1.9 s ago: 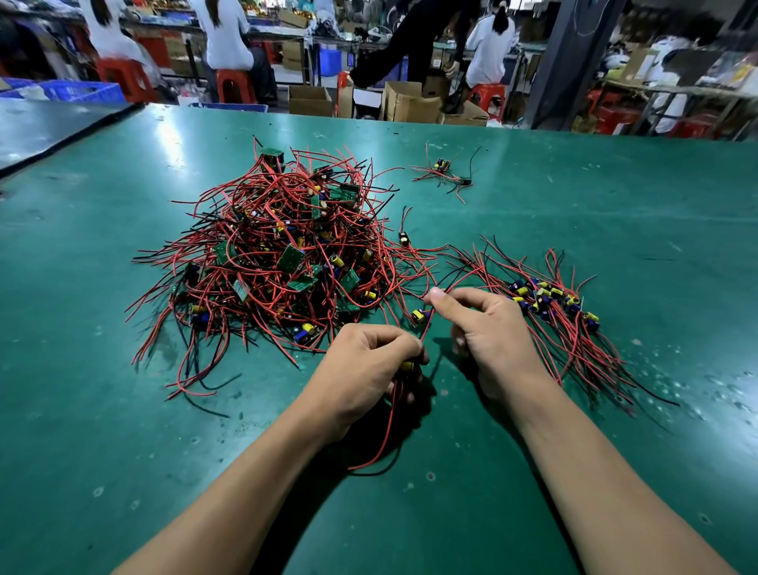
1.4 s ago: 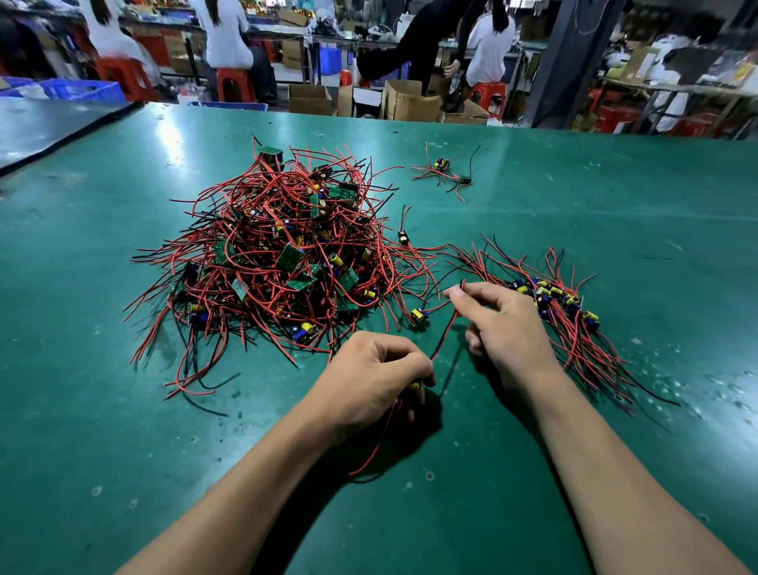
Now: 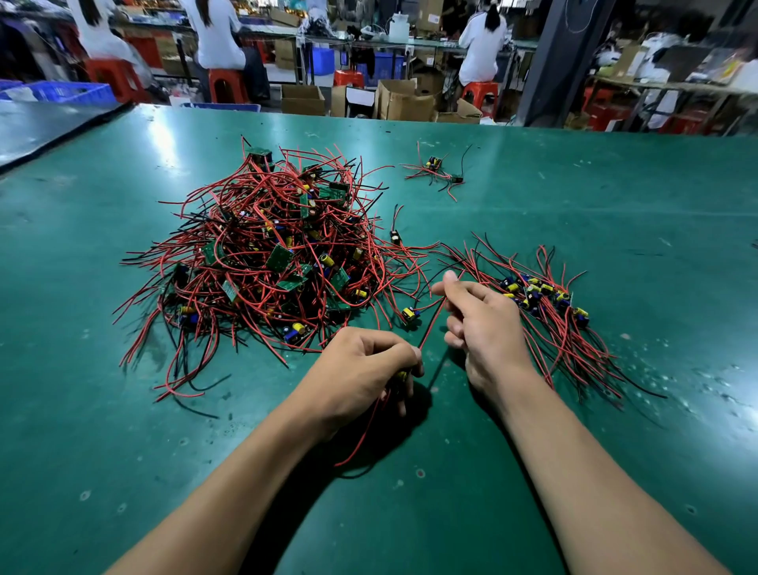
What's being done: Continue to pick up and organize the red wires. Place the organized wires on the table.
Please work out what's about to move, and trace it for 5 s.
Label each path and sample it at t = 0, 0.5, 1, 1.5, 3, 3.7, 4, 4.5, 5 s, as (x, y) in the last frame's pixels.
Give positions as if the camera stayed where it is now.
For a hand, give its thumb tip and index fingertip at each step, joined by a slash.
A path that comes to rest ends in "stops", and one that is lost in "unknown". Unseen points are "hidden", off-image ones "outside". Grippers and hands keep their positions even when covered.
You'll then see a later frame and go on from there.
small yellow and blue circuit module with red and black wires: (400, 379) (399, 382) (383, 332) (371, 295) (404, 341) (415, 346) (423, 357) (408, 363) (393, 362)
left hand: (417, 354)/(420, 380) (419, 356)/(423, 382) (391, 301)/(408, 308) (363, 275)/(378, 287) (397, 337)/(400, 333) (413, 337)/(415, 336) (419, 332)/(427, 343) (412, 334)/(425, 341) (399, 336)/(407, 346)
right hand: (443, 276)/(432, 297) (464, 265)/(452, 287) (390, 323)/(390, 339) (381, 306)/(377, 287) (401, 305)/(376, 309) (409, 294)/(389, 306) (407, 285)/(391, 307) (394, 294)/(378, 315) (386, 308)/(375, 327)

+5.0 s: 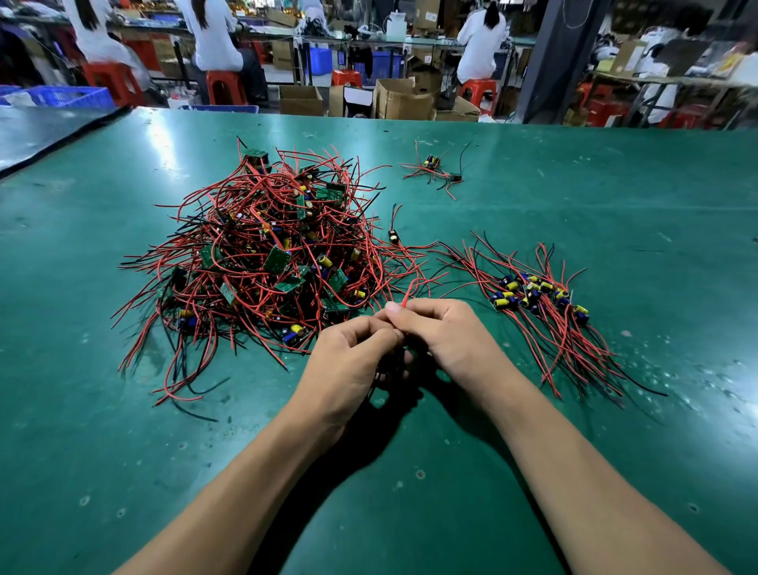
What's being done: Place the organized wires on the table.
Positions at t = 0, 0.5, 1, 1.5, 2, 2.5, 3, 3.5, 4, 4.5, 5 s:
small yellow and blue circuit module with red and black wires: (392, 362) (397, 375) (397, 382) (393, 369) (397, 375) (391, 371) (392, 376) (396, 378) (411, 344) (497, 292) hidden
left hand: (398, 336)/(405, 346) (411, 348)/(416, 358) (412, 354)/(418, 364) (406, 341)/(412, 359) (412, 345)/(417, 358) (405, 341)/(411, 355) (409, 351)/(415, 363) (414, 342)/(422, 360) (359, 287)/(416, 314) (364, 294)/(415, 319) (369, 297)/(417, 330)
right hand: (384, 307)/(374, 327) (420, 292)/(406, 295) (427, 278)/(406, 295) (404, 295)/(389, 321) (455, 262)/(428, 284) (452, 258)/(421, 280) (440, 269)/(417, 297) (473, 256)/(440, 290) (399, 292)/(418, 301) (466, 292)/(497, 259) (454, 306)/(461, 307)

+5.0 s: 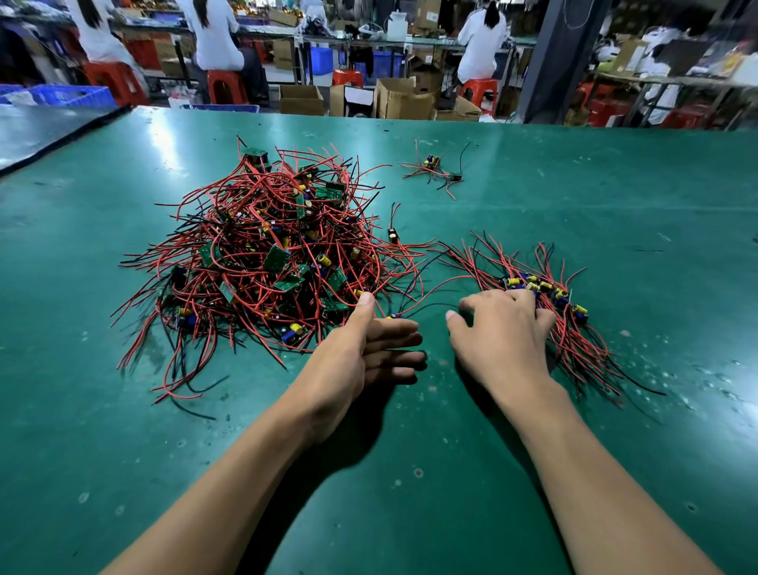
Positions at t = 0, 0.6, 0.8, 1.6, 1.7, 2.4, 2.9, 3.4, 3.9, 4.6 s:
small yellow and blue circuit module with red and black wires: (401, 318) (393, 322) (396, 329) (454, 273) (479, 259) (407, 323) (405, 342) (398, 353) (394, 351) (398, 365)
left hand: (368, 296)/(416, 330) (381, 344)/(395, 304) (385, 345)/(394, 309) (396, 340)/(396, 328) (402, 339)/(406, 334) (410, 340)/(411, 331) (407, 324)/(420, 329) (405, 336)/(414, 339) (396, 330)/(407, 343) (410, 341)/(416, 355)
right hand: (453, 305)/(461, 306) (446, 307)/(454, 306) (437, 310)/(442, 305) (460, 261)/(448, 260) (479, 253)/(461, 246) (400, 294)/(383, 304) (393, 310)/(403, 313) (393, 304)/(407, 309) (386, 314)/(378, 312) (445, 266)/(430, 288)

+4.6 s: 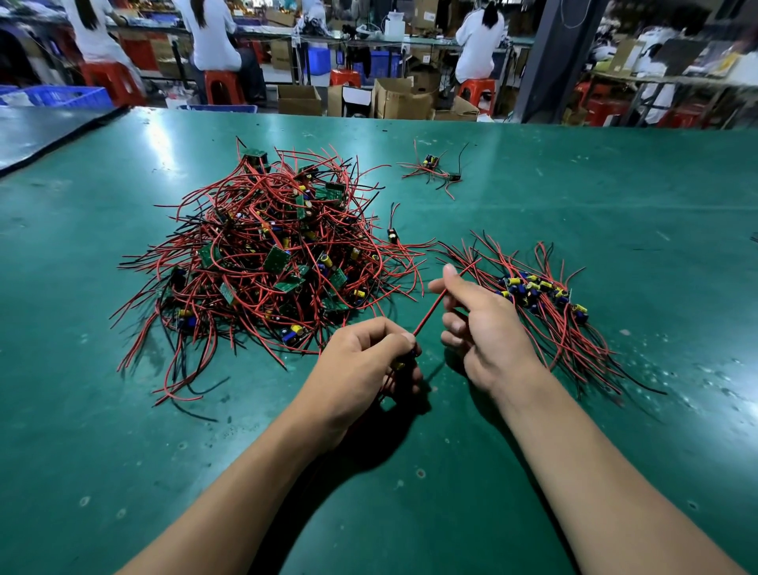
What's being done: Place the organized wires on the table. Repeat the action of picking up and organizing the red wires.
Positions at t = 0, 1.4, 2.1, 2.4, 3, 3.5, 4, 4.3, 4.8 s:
small yellow and blue circuit module with red and black wires: (399, 365) (391, 363) (397, 372) (396, 371) (398, 345) (383, 305) (413, 289) (407, 327) (408, 338)
left hand: (411, 341)/(417, 355) (398, 335)/(405, 350) (409, 347)/(416, 360) (411, 347)/(417, 361) (400, 331)/(411, 323) (384, 295)/(376, 289) (399, 322)/(391, 303) (399, 309)/(403, 326) (403, 333)/(421, 331)
right hand: (445, 266)/(431, 288) (401, 297)/(391, 315) (467, 265)/(464, 289) (464, 276)/(481, 289) (450, 273)/(422, 289) (382, 324)/(375, 305) (422, 277)/(422, 298) (394, 305)/(406, 316) (407, 293)/(392, 305)

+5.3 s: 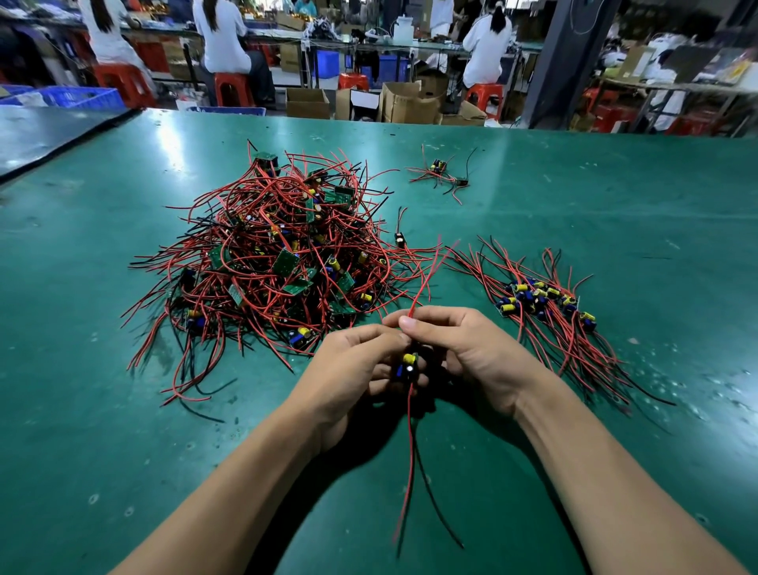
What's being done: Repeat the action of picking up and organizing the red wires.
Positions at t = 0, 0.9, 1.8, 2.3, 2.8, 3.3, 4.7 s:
small yellow and blue circuit module with red and black wires: (407, 366) (405, 373) (413, 351) (415, 314) hidden hidden hidden
small yellow and blue circuit module with red and black wires: (332, 264) (332, 264) (332, 264) (332, 264) (332, 264) (330, 268) (465, 271)
left hand: (409, 342)/(418, 348) (418, 355)/(425, 367) (371, 297)/(417, 332) (362, 287)/(400, 295) (371, 297)/(401, 307) (365, 297)/(353, 279) (426, 331)/(433, 353)
right hand: (397, 324)/(383, 328) (462, 277)/(452, 293) (474, 257)/(443, 289) (409, 326)/(417, 311) (447, 306)/(451, 291) (436, 316)/(443, 303) (465, 262)/(453, 274)

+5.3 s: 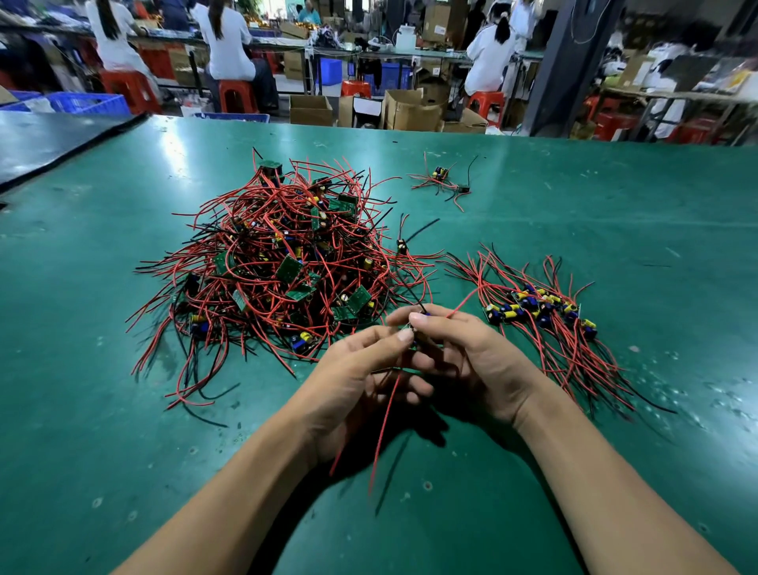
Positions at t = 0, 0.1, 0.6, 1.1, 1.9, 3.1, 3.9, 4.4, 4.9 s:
small yellow and blue circuit module with red and black wires: (417, 332) (417, 334) (434, 345) (415, 366) (400, 374) (398, 380) (392, 374) (399, 380) (400, 389)
left hand: (420, 325)/(434, 347) (422, 332)/(431, 346) (429, 367)/(433, 368) (426, 345)/(431, 350) (406, 346)/(421, 352) (419, 352)/(426, 368) (409, 346)/(418, 357) (417, 357)/(427, 366) (421, 360)/(428, 375)
right hand: (402, 320)/(392, 329) (405, 320)/(388, 320) (442, 291)/(432, 304) (418, 294)/(393, 313) (397, 327)/(389, 331) (463, 283)/(454, 300) (422, 304)/(406, 317) (437, 299)/(445, 308) (474, 280)/(465, 298)

